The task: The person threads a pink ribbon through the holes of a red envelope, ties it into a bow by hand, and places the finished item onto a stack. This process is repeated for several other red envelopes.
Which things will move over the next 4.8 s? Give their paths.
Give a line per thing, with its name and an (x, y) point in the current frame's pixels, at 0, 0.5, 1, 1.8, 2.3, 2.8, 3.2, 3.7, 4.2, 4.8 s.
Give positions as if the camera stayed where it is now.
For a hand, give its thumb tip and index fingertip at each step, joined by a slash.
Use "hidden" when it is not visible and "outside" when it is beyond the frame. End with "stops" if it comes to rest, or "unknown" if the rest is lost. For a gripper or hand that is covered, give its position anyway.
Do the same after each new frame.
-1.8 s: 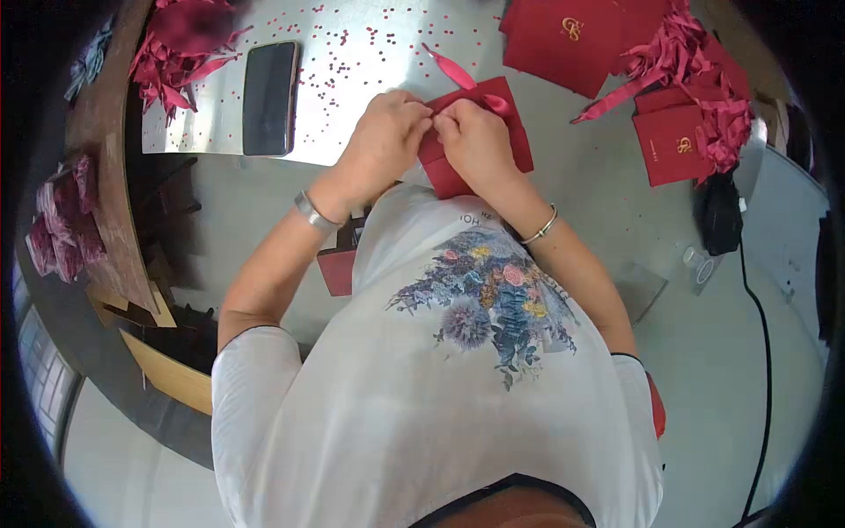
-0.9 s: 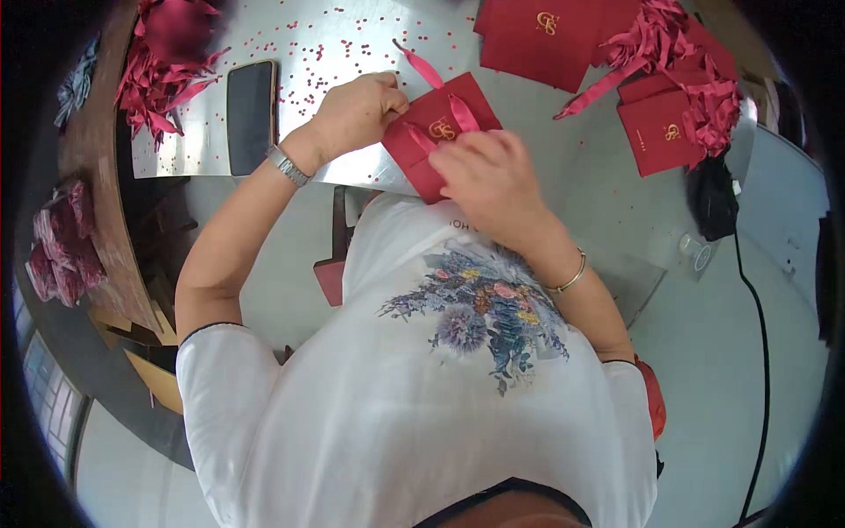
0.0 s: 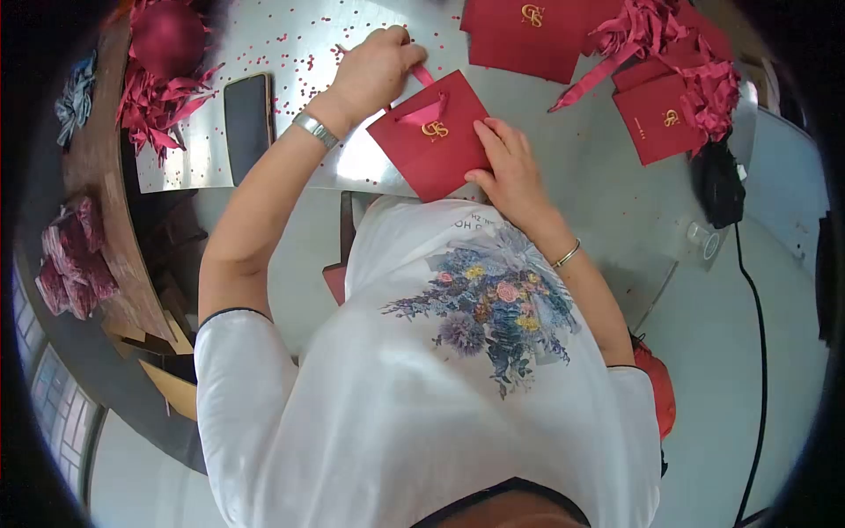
red paper gift bag with gold logo: (430, 136) (432, 135) (443, 132) (500, 150) (501, 157) (487, 164) (493, 173) (497, 168) (493, 162) (496, 155)
pink satin ribbon: (425, 112) (418, 101) (426, 100) (495, 67) (504, 66) (500, 87) (518, 91) (517, 93) (514, 86) (483, 87)
pink satin ribbon: (589, 82) (589, 82) (589, 82) (606, 83) (603, 101) (589, 107) (594, 108) (588, 110) (582, 120) (528, 138)
left hand: (402, 66)/(420, 59) (374, 43)/(378, 33) (380, 125)/(373, 117) (471, 139)/(463, 122) (489, 122)/(488, 99) (488, 128)/(487, 112) (506, 126)/(505, 123) (501, 122)/(504, 115) (498, 105)/(498, 108) (452, 124)/(455, 114)
right hand: (472, 175)/(479, 125) (473, 176)/(479, 127) (474, 165)/(506, 108) (584, 114)/(579, 101) (534, 134)/(533, 128) (507, 124)/(511, 123) (517, 128)/(517, 127) (513, 123)/(522, 113) (508, 142)/(521, 108) (522, 151)/(532, 102)

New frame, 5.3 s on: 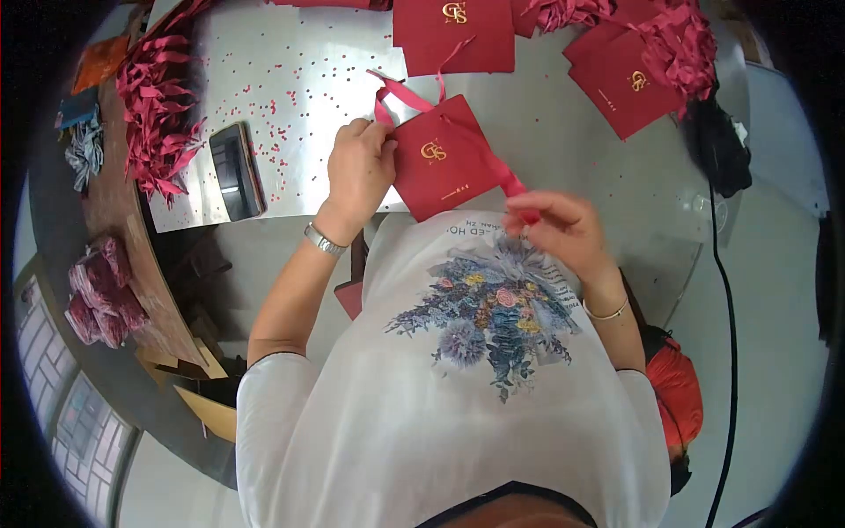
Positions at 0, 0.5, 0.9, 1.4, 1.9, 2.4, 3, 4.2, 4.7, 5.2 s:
red paper gift bag with gold logo: (440, 158) (440, 157) (441, 157) (438, 156) (439, 156) (437, 153) (436, 154) (429, 149) stops
pink satin ribbon: (407, 96) (411, 99) (403, 96) (400, 95) (399, 94) (396, 95) (396, 95) (387, 88) (388, 87) (396, 86)
pink satin ribbon: (502, 174) (446, 132) (441, 127) (439, 125) (436, 124) (432, 122) (430, 121) (413, 166) (396, 132) (398, 123)
left hand: (388, 142)/(388, 134) (390, 155)/(386, 143) (386, 152)/(384, 140) (387, 151)/(381, 139) (383, 150)/(379, 142) (378, 150)/(373, 143) (375, 151)/(374, 142) (367, 142)/(371, 138) (312, 76)/(313, 65) (376, 82)/(388, 74)
right hand: (526, 238)/(509, 205) (415, 178)/(430, 184) (403, 157)/(417, 166) (403, 152)/(418, 163) (398, 153)/(412, 162) (398, 156)/(411, 161) (393, 151)/(405, 156) (431, 200)/(426, 146) (451, 184)/(454, 128) (452, 185)/(453, 128)

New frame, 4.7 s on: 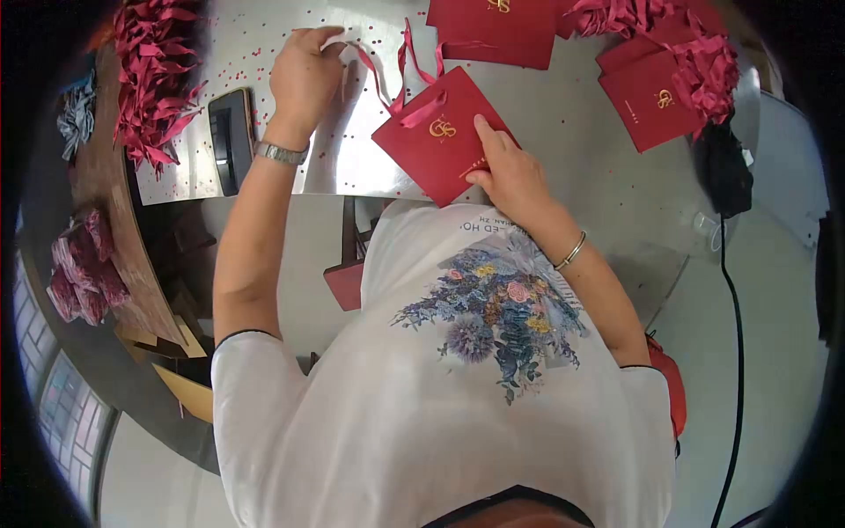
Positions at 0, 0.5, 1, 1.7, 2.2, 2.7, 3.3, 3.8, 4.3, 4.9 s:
red paper gift bag with gold logo: (446, 136) (445, 135) (445, 133) (507, 150) (630, 147) (644, 123) stops
red paper gift bag with gold logo: (495, 25) (495, 25) (495, 25) (495, 25) (495, 25) (499, 12) (465, 112) (465, 151) (468, 156) (462, 152)
pink satin ribbon: (416, 66) (424, 67) (405, 59) (572, 87) (686, 136) hidden hidden hidden hidden hidden
pink satin ribbon: (419, 115) (421, 105) (419, 105) (511, 128) (660, 124) hidden hidden hidden hidden hidden
pink satin ribbon: hidden hidden hidden hidden hidden hidden (578, 83) (572, 105) (571, 105) (564, 107)
left hand: (335, 44)/(337, 33) (404, 60)/(417, 53) (366, 59)/(363, 43) (478, 132)/(481, 115) (530, 78)/(528, 56) outside (468, 88)/(467, 69) (469, 124)/(474, 109) (475, 130)/(480, 113) (468, 129)/(469, 114)
right hand: (470, 176)/(481, 118) (471, 177)/(480, 118) (471, 176)/(484, 121) (568, 166)/(571, 145) (672, 166)/(666, 157) (643, 103)/(655, 82) (538, 134)/(538, 124) (499, 125)/(503, 122) (493, 133)/(498, 131) (481, 125)/(483, 129)

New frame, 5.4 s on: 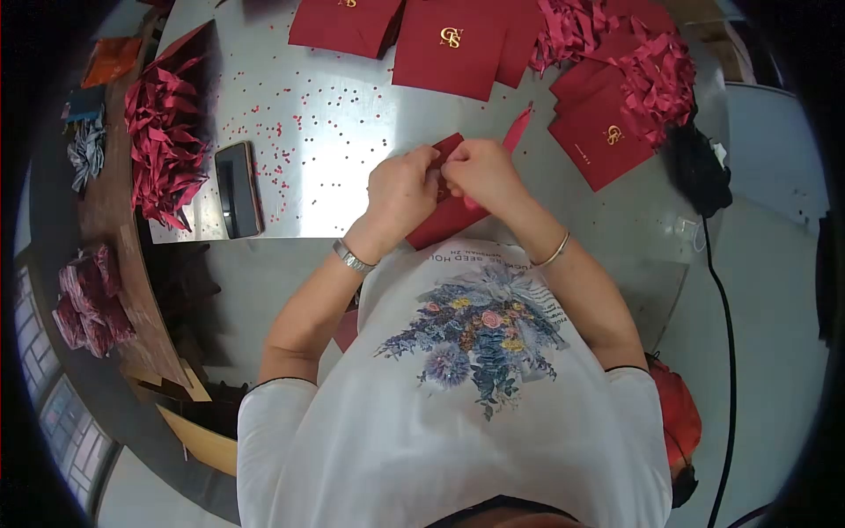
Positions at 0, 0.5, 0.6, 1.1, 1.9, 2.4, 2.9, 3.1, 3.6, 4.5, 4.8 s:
pink satin ribbon: (514, 136) (513, 138) (513, 139) (512, 139) (515, 138) (459, 163) (486, 175) (482, 181) (433, 170) (404, 131) (394, 126)
left hand: (432, 170)/(435, 160) (426, 171)/(424, 162) (425, 171)/(424, 160) (431, 172)/(433, 161) (424, 155)/(427, 153) (377, 149)/(375, 128) (390, 177)/(388, 169) (386, 187)/(386, 176) (385, 189)/(384, 176) (381, 185)/(379, 179) (374, 193)/(378, 190)
right hand: (448, 169)/(446, 174) (439, 169)/(441, 172) (438, 167)/(439, 172) (440, 172)/(449, 171) (439, 176)/(448, 165) (449, 172)/(455, 161) (529, 210)/(520, 179) (533, 257)/(519, 206) (412, 216)/(418, 213) (398, 189)/(410, 192) (391, 187)/(403, 192)

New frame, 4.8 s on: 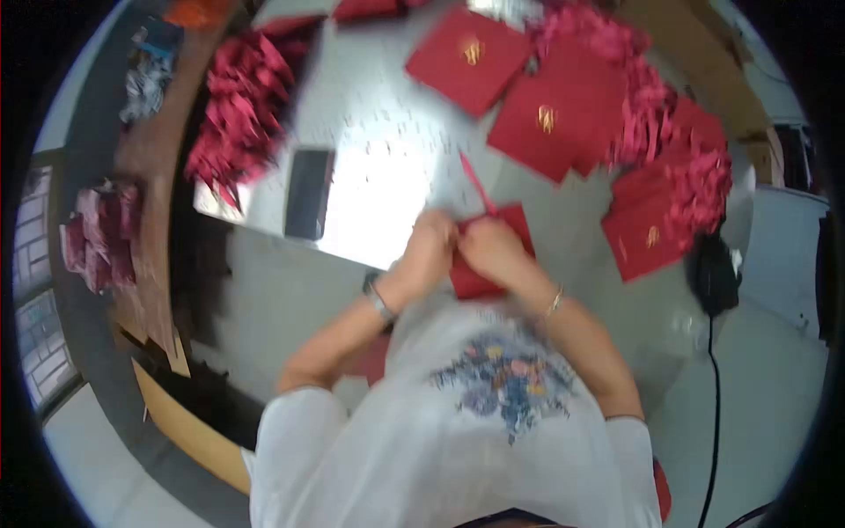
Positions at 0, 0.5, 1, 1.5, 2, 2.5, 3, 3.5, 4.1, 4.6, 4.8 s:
red paper gift bag with gold logo: (490, 252) (493, 253) (488, 251) (488, 247) (489, 246) (481, 242) stops
pink satin ribbon: (478, 185) (485, 190) (478, 190) (474, 190) (496, 258) (479, 259) (475, 255) (490, 241) (483, 254) (492, 248) (480, 258)
left hand: (445, 241)/(450, 239) (455, 242)/(461, 238) (450, 237)/(456, 235) (447, 239)/(442, 237) (449, 223)/(450, 222) (442, 222)/(443, 219) (442, 222)/(443, 221) (438, 224)/(443, 223) (435, 224)/(438, 224) (432, 226)/(435, 224) (428, 221)/(431, 218)
right hand: (460, 239)/(467, 246) (461, 243)/(472, 248) (454, 248)/(470, 253) (449, 251)/(462, 256) (501, 280)/(501, 272) (493, 249)/(490, 260) (486, 245)/(504, 262) (505, 237)/(490, 223) (499, 255)/(493, 249) (501, 253)/(492, 250) (485, 267)/(479, 252)

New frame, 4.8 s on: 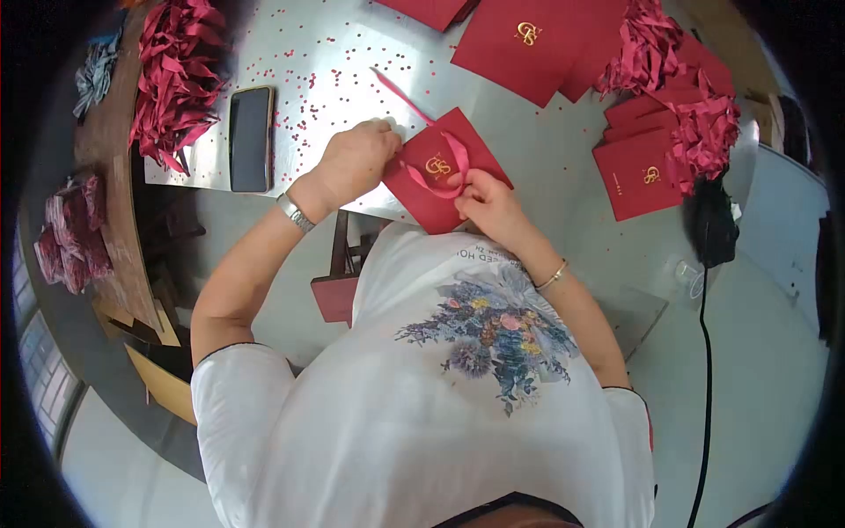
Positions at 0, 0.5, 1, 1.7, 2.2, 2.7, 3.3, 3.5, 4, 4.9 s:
red paper gift bag with gold logo: (444, 172) (441, 168) (441, 170) (432, 162) (431, 169) (441, 178) (448, 183) (451, 185) (454, 190) (458, 189)
pink satin ribbon: (450, 191) (421, 143) (430, 116) (361, 130) (419, 84) (442, 100) (450, 94) (451, 97) (466, 106) (488, 115)
pink satin ribbon: hidden hidden hidden (578, 157) (536, 140) (526, 116) (532, 109) (543, 118) (550, 125) (563, 135)
left hand: (385, 153)/(389, 150) (327, 79)/(326, 57) (425, 142)/(420, 131) (341, 127)/(348, 103) (422, 138)/(410, 114) (434, 153)/(435, 133) (444, 161)/(453, 139) (447, 169)/(456, 146) (461, 150)/(465, 151) (467, 161)/(476, 162)
right hand: (457, 202)/(449, 185) (454, 203)/(450, 191) (475, 197)/(467, 187) (562, 187)/(580, 162) (483, 185)/(479, 168) (453, 148)/(465, 154) (458, 150)/(472, 155) (461, 156)/(474, 162) (473, 174)/(488, 172) (480, 177)/(494, 182)

